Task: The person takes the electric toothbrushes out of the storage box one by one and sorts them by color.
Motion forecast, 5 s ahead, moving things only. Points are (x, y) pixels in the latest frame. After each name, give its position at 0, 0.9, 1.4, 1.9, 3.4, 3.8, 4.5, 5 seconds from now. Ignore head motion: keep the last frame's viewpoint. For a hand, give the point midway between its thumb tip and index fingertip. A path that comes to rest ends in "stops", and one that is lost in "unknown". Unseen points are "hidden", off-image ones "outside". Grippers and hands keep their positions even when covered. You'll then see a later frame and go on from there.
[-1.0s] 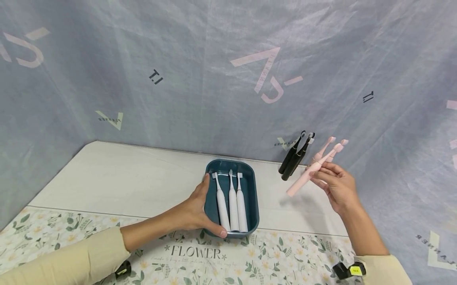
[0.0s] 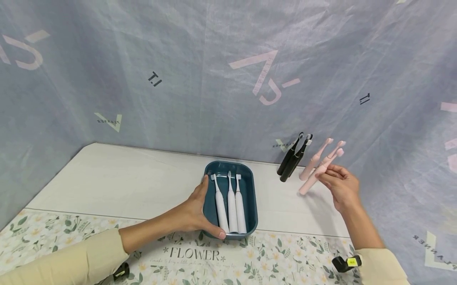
right hand: (322, 170) (323, 168) (323, 167) (323, 166) (316, 181) (307, 183) (294, 183) (287, 182)

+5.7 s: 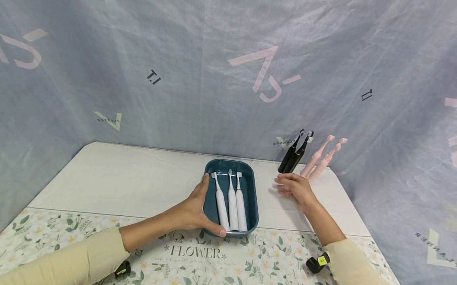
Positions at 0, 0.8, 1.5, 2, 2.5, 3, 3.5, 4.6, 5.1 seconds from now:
right hand: (277, 178) (258, 176) (247, 181) (241, 185) (240, 187) (239, 188) (238, 192) (240, 184) (241, 180)

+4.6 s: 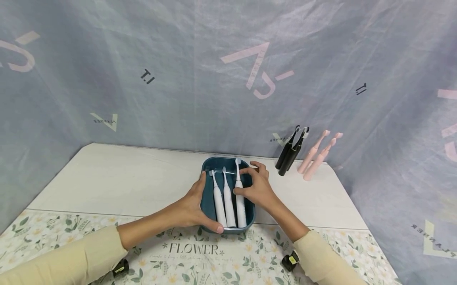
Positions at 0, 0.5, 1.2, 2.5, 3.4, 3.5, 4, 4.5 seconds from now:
white electric toothbrush: (240, 194) (241, 191) (243, 188) (262, 170) (278, 163) (281, 162) (287, 164) (292, 164)
right hand: (237, 182) (237, 177) (241, 181) (263, 167) (280, 161) (282, 161) (288, 162) (292, 163)

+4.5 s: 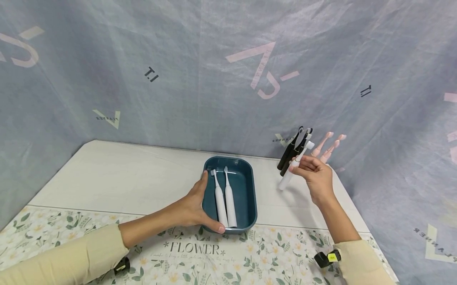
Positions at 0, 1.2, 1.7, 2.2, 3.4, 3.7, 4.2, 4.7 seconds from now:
right hand: (294, 164) (300, 162) (300, 163) (301, 164) (300, 176) (298, 180) (292, 182) (282, 183)

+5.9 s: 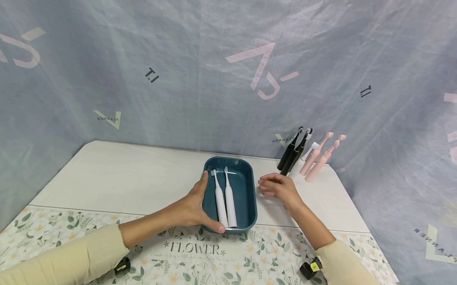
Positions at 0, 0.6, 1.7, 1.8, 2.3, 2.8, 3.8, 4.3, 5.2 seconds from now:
white electric toothbrush: (229, 197) (229, 197) (229, 197) (229, 197) (229, 197) (237, 198) (237, 196) (240, 193) (243, 186)
right hand: (261, 180) (253, 180) (237, 184) (237, 185) (231, 190) (234, 194) (235, 192) (238, 187) (242, 181)

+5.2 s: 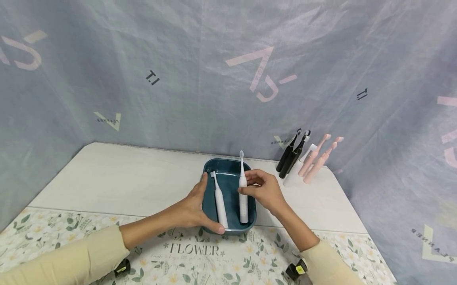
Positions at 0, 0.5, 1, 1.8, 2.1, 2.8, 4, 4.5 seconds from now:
white electric toothbrush: (243, 188) (248, 183) (254, 181) (267, 175) (272, 174) (285, 171) (309, 169) (313, 169)
right hand: (242, 182) (249, 180) (256, 179) (269, 175) (274, 172) (287, 171) (310, 170) (312, 170)

